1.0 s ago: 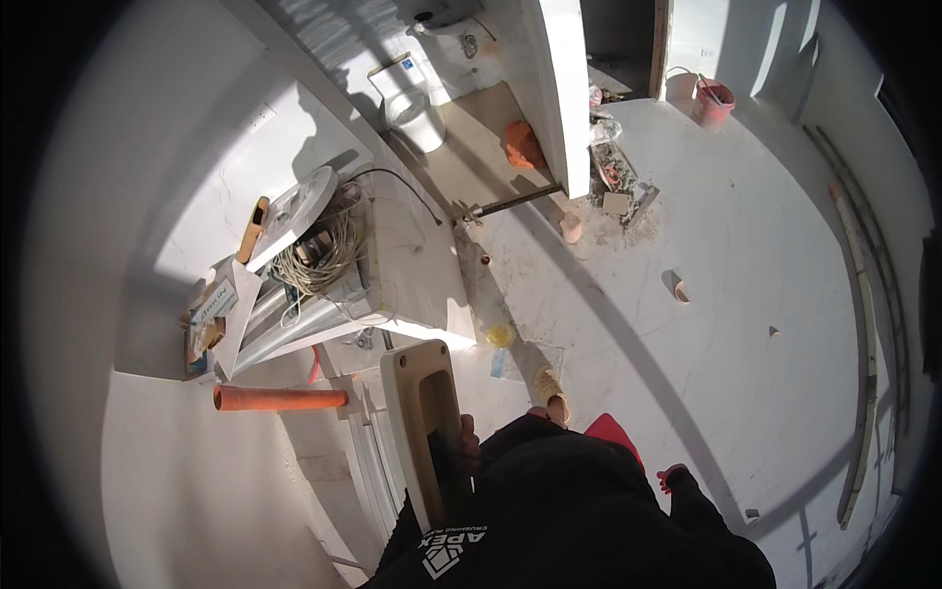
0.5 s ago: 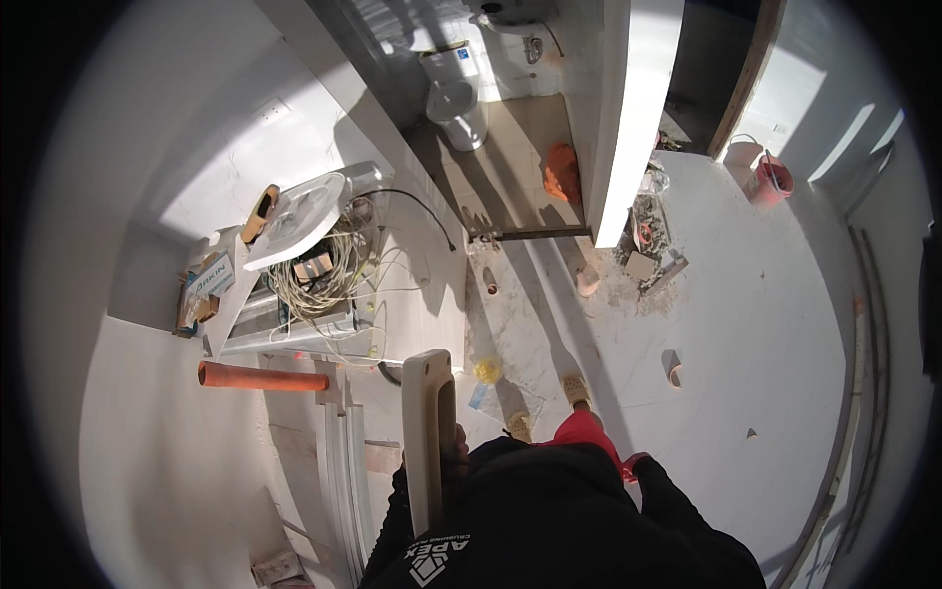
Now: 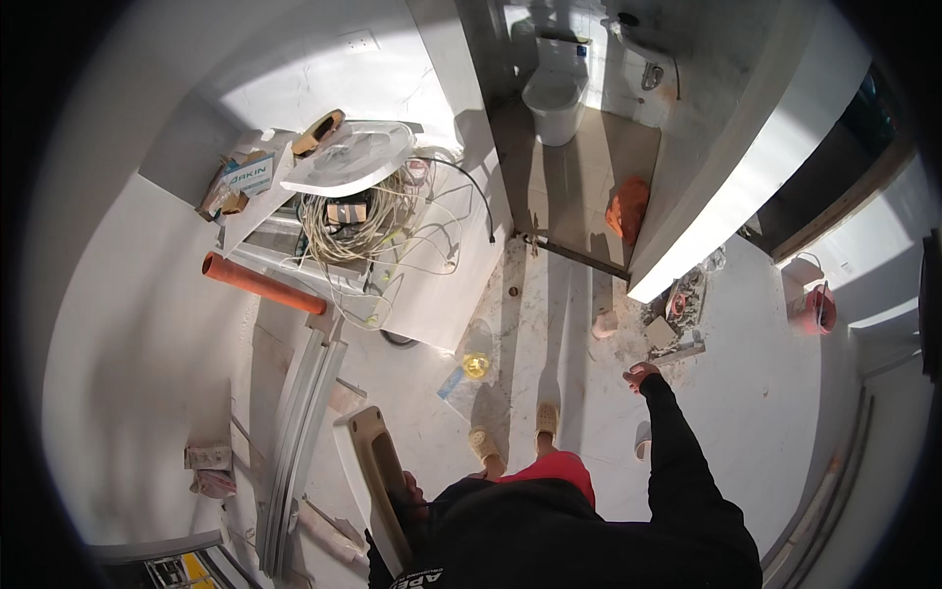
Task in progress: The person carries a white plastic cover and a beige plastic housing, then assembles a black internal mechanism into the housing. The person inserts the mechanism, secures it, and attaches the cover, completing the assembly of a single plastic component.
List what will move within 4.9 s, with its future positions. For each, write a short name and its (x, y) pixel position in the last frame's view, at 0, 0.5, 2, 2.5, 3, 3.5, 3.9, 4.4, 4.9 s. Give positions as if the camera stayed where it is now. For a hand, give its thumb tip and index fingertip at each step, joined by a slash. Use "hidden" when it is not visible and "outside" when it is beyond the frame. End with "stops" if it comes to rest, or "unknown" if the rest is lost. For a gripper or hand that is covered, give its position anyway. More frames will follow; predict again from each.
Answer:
white and beige plastic tank lid: (377, 493) (364, 574) outside outside outside outside outside outside outside
left hand: (362, 481)/(411, 473) (347, 560)/(380, 536) outside outside outside outside outside outside outside/(183, 587)
right hand: (622, 378)/(627, 376) (528, 465)/(538, 454) outside (304, 571)/(306, 568) (241, 579)/(243, 576) (245, 557)/(246, 556) (192, 562)/(193, 560) (192, 566)/(193, 564) (193, 543)/(194, 541)

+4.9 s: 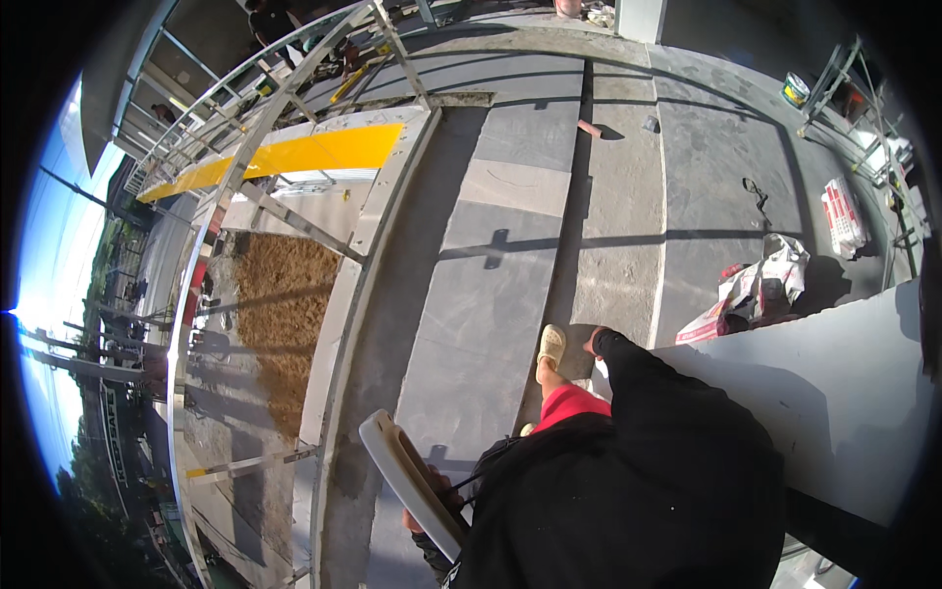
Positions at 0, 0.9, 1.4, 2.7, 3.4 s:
white and beige plastic tank lid: (415, 483) (553, 115) (630, 74) outside outside
left hand: (403, 501)/(425, 465) (541, 105)/(571, 122) (617, 66)/(633, 77) outside outside
right hand: (583, 346)/(593, 351) (681, 290)/(681, 299) (688, 247)/(685, 255) (750, 98)/(751, 99) (742, 15)/(742, 17)

